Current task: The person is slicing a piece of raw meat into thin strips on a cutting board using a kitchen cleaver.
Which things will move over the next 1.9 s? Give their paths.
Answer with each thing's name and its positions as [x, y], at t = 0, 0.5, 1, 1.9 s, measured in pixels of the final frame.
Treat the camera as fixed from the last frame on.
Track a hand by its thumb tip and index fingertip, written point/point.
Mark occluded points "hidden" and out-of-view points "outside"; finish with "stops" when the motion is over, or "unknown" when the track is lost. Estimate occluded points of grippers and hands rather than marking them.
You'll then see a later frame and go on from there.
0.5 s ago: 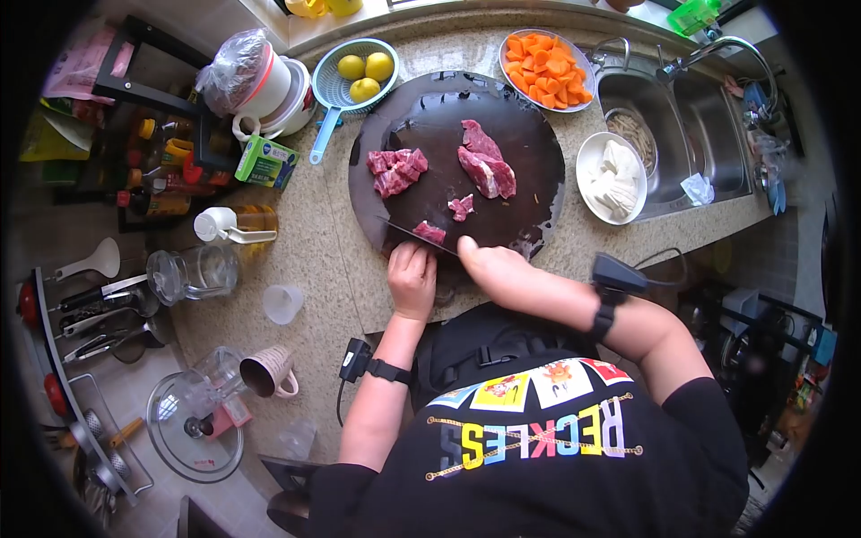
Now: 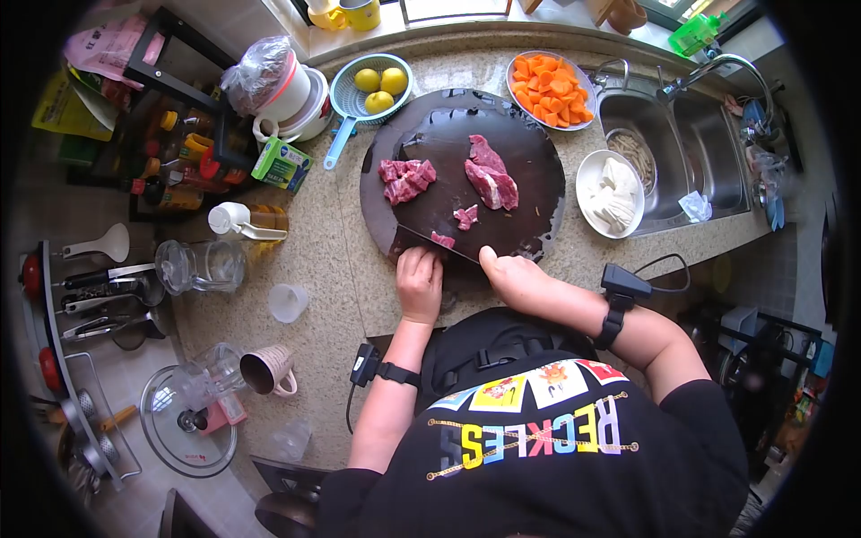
kitchen cleaver: [439, 246] [451, 259] [394, 246] [499, 206]
small piece of raw meat: [436, 242] [432, 254] [424, 248] [469, 215]
left hand: [436, 256]/[433, 249] [426, 268]/[424, 259] [435, 271]/[434, 263] [465, 224]/[466, 208]
right hand: [501, 273]/[495, 261] [513, 290]/[506, 277] [448, 268]/[444, 253] [530, 252]/[540, 240]

